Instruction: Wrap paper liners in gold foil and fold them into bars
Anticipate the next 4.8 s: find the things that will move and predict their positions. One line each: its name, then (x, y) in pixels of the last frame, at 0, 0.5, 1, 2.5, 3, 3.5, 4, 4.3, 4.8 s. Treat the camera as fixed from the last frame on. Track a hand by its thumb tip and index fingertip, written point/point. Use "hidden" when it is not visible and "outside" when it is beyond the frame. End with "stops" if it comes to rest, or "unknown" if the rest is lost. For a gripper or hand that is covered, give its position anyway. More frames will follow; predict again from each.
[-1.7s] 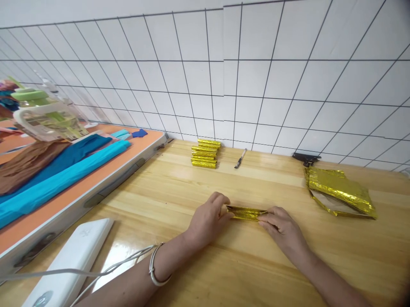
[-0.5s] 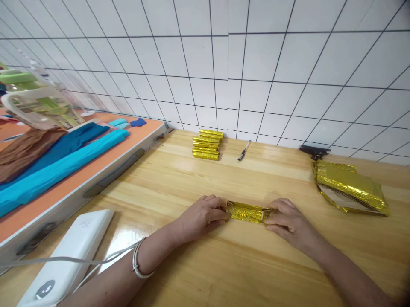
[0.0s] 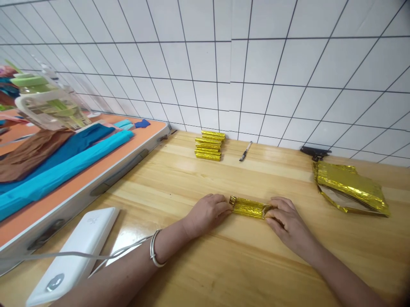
left hand: (230, 211)/(232, 211) (231, 211)/(233, 210) (232, 206)/(231, 210) (230, 208)/(229, 211) (234, 216)/(239, 214) (240, 233)/(246, 228) (249, 237)/(248, 231) (242, 245)/(247, 222) (234, 234)/(244, 227)
right hand: (270, 218)/(266, 220) (268, 212)/(269, 219) (269, 214)/(269, 219) (268, 210)/(271, 215) (266, 209)/(272, 215) (266, 208)/(271, 214) (256, 229)/(250, 215) (264, 235)/(256, 216) (265, 237)/(259, 223)

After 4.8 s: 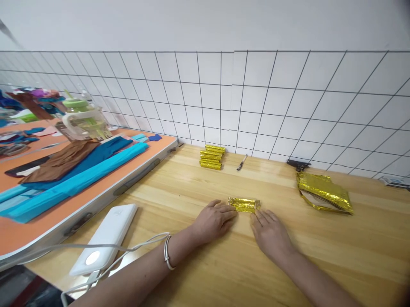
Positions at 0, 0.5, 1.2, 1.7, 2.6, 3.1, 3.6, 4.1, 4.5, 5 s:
left hand: (232, 219)/(239, 216) (242, 214)/(240, 209) (234, 212)/(242, 207) (228, 210)/(236, 201) (231, 202)/(229, 203) (232, 204)/(236, 203) (231, 206)/(239, 200) (230, 206)/(236, 199) (230, 206)/(231, 205) (229, 202)/(228, 206)
right hand: (255, 225)/(251, 216) (246, 232)/(245, 240) (258, 217)/(254, 202) (262, 213)/(257, 204) (260, 207)/(260, 210) (259, 206)/(256, 202) (259, 207)/(255, 208) (258, 208)/(254, 204) (259, 209)/(256, 209) (258, 206)/(257, 210)

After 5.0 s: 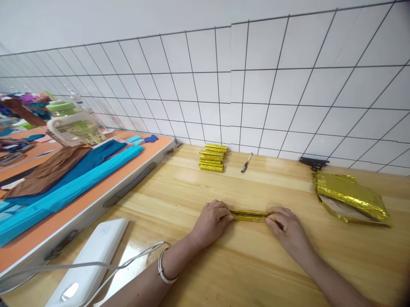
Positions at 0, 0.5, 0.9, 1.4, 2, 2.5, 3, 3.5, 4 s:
left hand: (233, 216)/(232, 220) (231, 217)/(227, 219) (233, 218)/(239, 211) (234, 221)/(241, 216) (237, 215)/(239, 215) (236, 215)/(240, 212) (235, 215)/(235, 213) stops
right hand: (269, 220)/(268, 225) (268, 219)/(270, 224) (270, 220)/(270, 212) (269, 218)/(266, 213) (265, 214)/(264, 214) (263, 214)/(259, 217) (265, 214)/(262, 219) (263, 213)/(257, 213) (264, 212)/(257, 210)

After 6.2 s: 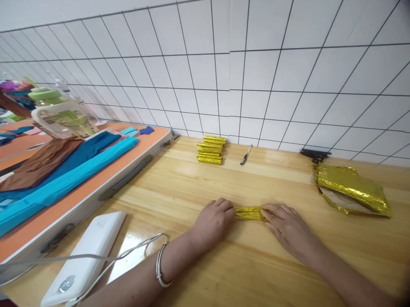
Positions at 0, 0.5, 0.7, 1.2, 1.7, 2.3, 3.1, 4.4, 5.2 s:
folded gold foil strip: (249, 213) (249, 212) (248, 212) (248, 210) (246, 212) (247, 211) (254, 217) (267, 218) (269, 209)
left hand: (236, 217)/(235, 217) (234, 219)/(237, 218) (232, 222)/(236, 220) (234, 213)/(235, 215) (233, 219)/(233, 221) (233, 208)/(229, 207) (243, 220)/(246, 217) (259, 217)/(261, 221) (250, 206)/(255, 210)
right hand: (269, 223)/(261, 213) (269, 215)/(263, 213) (270, 219)/(262, 216) (268, 215)/(265, 218) (268, 216)/(263, 216) (263, 207)/(265, 211) (269, 221)/(266, 218) (273, 222)/(276, 227) (289, 216)/(281, 216)

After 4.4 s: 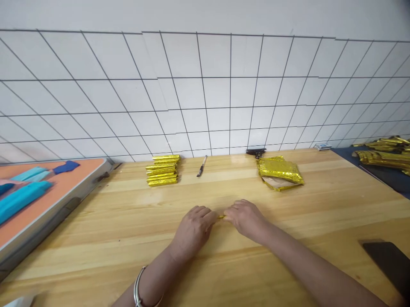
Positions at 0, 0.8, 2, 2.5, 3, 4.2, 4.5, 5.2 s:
folded gold foil strip: (221, 217) (221, 208) (223, 214) (221, 211) (222, 209) (222, 213) (223, 210) (224, 221)
left hand: (213, 218)/(217, 222) (204, 212)/(210, 214) (216, 216)/(217, 221) (206, 213)/(209, 216) (206, 211)/(206, 217) (208, 214)/(208, 219) (206, 212)/(205, 218) (219, 223)/(215, 228)
right hand: (226, 218)/(230, 222) (237, 207)/(233, 210) (229, 215)/(229, 218) (236, 210)/(233, 212) (237, 207)/(242, 210) (238, 211)/(239, 217) (238, 209)/(245, 214) (233, 221)/(240, 224)

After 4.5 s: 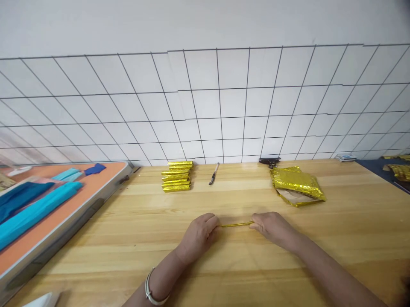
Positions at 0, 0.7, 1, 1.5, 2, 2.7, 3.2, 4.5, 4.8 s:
folded gold foil strip: (235, 224) (236, 236) (237, 233) (238, 231) (238, 223) (235, 228) (235, 224) (237, 218) (237, 213)
left hand: (218, 225)/(217, 231) (231, 239)/(226, 243) (226, 235)/(227, 238) (226, 234)/(224, 240) (220, 227)/(222, 231) (225, 230)/(226, 236) (220, 225)/(220, 230) (223, 222)/(223, 235) (231, 231)/(229, 232)
right hand: (251, 225)/(258, 230) (246, 237)/(253, 241) (250, 234)/(257, 238) (254, 234)/(262, 238) (252, 225)/(260, 227) (241, 231)/(247, 236) (250, 224)/(256, 231) (251, 217)/(246, 212) (247, 211)/(246, 195)

